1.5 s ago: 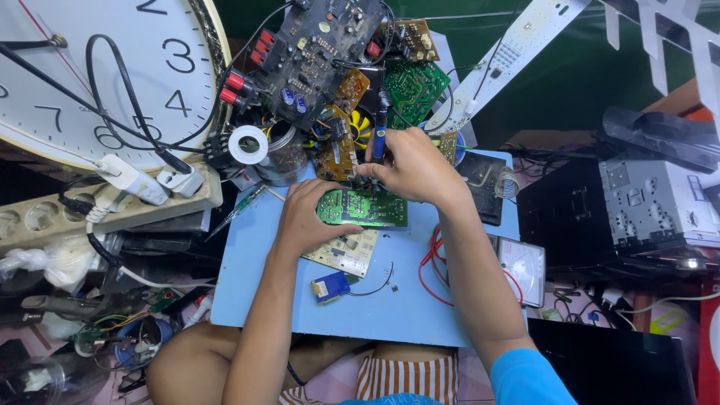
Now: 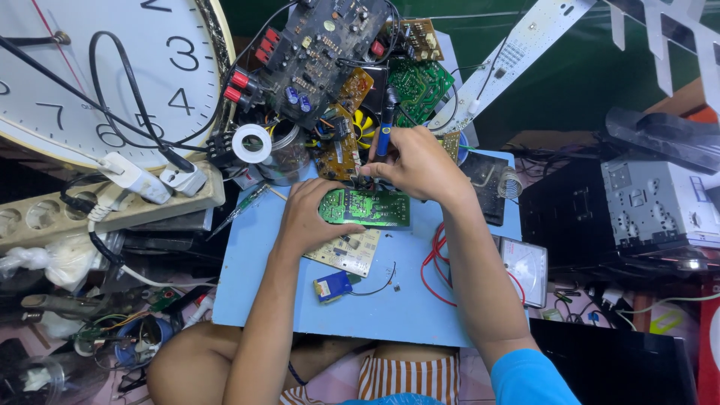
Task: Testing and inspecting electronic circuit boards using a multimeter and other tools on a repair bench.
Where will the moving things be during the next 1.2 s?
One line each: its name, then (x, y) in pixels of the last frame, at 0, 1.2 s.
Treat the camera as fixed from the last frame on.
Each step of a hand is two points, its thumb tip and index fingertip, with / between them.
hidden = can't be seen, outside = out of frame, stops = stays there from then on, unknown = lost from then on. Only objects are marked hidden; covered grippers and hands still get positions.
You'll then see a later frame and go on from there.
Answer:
right hand: (364, 172)/(373, 163) (373, 160)/(378, 160)

